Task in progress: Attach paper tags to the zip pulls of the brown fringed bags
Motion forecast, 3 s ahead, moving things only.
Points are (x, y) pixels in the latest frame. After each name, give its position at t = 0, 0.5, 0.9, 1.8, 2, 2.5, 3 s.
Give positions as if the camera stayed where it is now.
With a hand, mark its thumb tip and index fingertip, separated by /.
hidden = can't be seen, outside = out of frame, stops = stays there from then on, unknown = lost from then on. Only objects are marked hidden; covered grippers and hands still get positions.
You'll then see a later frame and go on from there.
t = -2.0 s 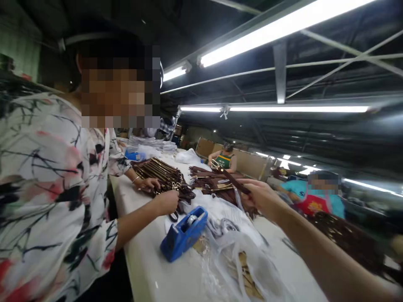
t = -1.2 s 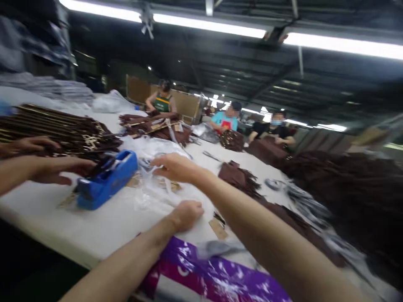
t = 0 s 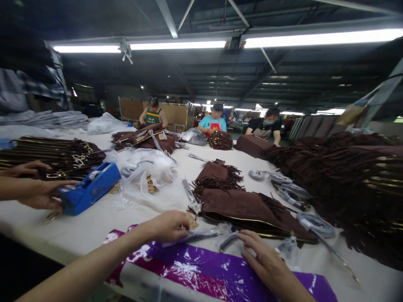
brown fringed bag: (242, 210) (232, 204) (231, 205) (228, 204) (233, 204) (232, 203) (241, 210)
left hand: (187, 231)/(189, 233) (188, 223)/(191, 225) (205, 201)/(211, 199) (190, 207)/(200, 206) (194, 201)/(204, 203) (275, 236)/(277, 230) (244, 222)/(247, 214)
right hand: (244, 250)/(235, 237) (236, 202)/(223, 191) (237, 199)/(225, 186) (235, 224)/(230, 226) (292, 227)/(282, 216) (277, 224)/(277, 229) (304, 234)/(297, 239)

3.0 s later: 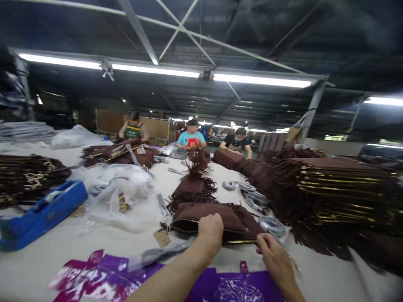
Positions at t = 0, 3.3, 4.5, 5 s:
brown fringed bag: (211, 220) (202, 184) (192, 194) (192, 194)
left hand: (213, 232)/(216, 223) (190, 188)/(193, 187) (119, 222)/(126, 222) (108, 226)/(118, 226)

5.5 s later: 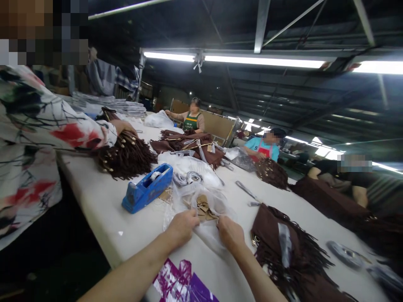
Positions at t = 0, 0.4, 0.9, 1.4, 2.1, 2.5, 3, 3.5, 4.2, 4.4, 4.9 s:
brown fringed bag: (318, 292) (318, 292) (318, 292) outside outside outside outside outside outside outside outside
brown paper tag: (210, 216) (217, 232) outside outside outside outside outside outside outside hidden hidden
left hand: (192, 226)/(198, 229) (191, 224)/(198, 228) (210, 222)/(218, 226) (294, 295)/(317, 291) outside (304, 295)/(305, 299) (299, 291)/(300, 296) (291, 299)/(290, 299) (287, 289)/(298, 292) (287, 288)/(299, 292) (288, 280)/(302, 285)
right hand: (220, 225)/(218, 227) (260, 223)/(249, 220) outside outside outside outside outside outside outside outside (310, 295)/(304, 300)

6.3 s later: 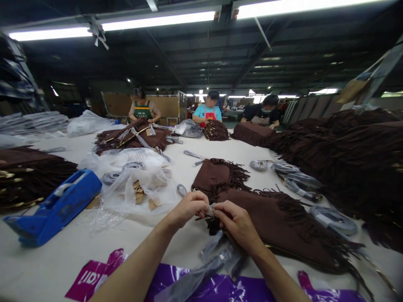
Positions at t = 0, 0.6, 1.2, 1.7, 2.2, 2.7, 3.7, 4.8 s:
brown paper tag: (234, 243) (235, 243) (235, 244) (236, 244) (225, 221) (222, 201) (214, 213) hidden
left hand: (207, 210)/(208, 210) (214, 211)/(215, 212) (213, 212)/(212, 216) (210, 216)/(211, 216) (207, 212)/(207, 208) (201, 202)/(201, 202) (209, 209)/(213, 206) (217, 208)/(220, 210)
right hand: (216, 212)/(212, 213) (216, 208)/(218, 219) (216, 208)/(219, 219) (215, 208)/(217, 218) (223, 213)/(223, 212) (221, 204)/(223, 207) (217, 213)/(212, 217) (229, 214)/(226, 219)

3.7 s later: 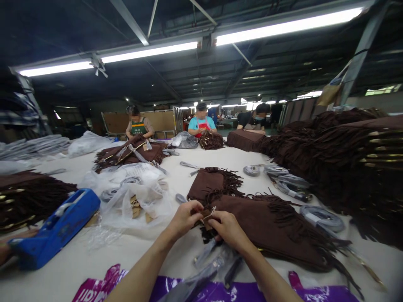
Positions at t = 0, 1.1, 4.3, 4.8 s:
left hand: (202, 218)/(205, 214) (209, 216)/(213, 218) (29, 269)/(44, 264) (31, 265)/(49, 250)
right hand: (210, 220)/(206, 225) (217, 219)/(215, 225) (119, 277)/(121, 289) (74, 248)/(69, 255)

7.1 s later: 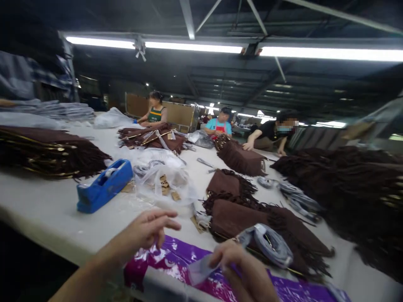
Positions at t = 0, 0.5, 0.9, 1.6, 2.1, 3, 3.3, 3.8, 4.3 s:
coiled wrapped strap with gold clasp: (271, 245) (271, 245) (276, 244) (274, 243) (293, 254) (269, 282) (272, 283) (264, 277) (265, 291)
small clear plastic sleeve: (201, 270) outside hidden hidden (267, 249) (304, 249) hidden hidden hidden
left hand: (165, 214)/(169, 214) outside (246, 264)/(245, 261) (243, 238)/(251, 241) (267, 264)/(270, 231) (309, 249)/(299, 263) (300, 260)/(300, 269) (298, 244)/(297, 259) (285, 245)/(287, 250)

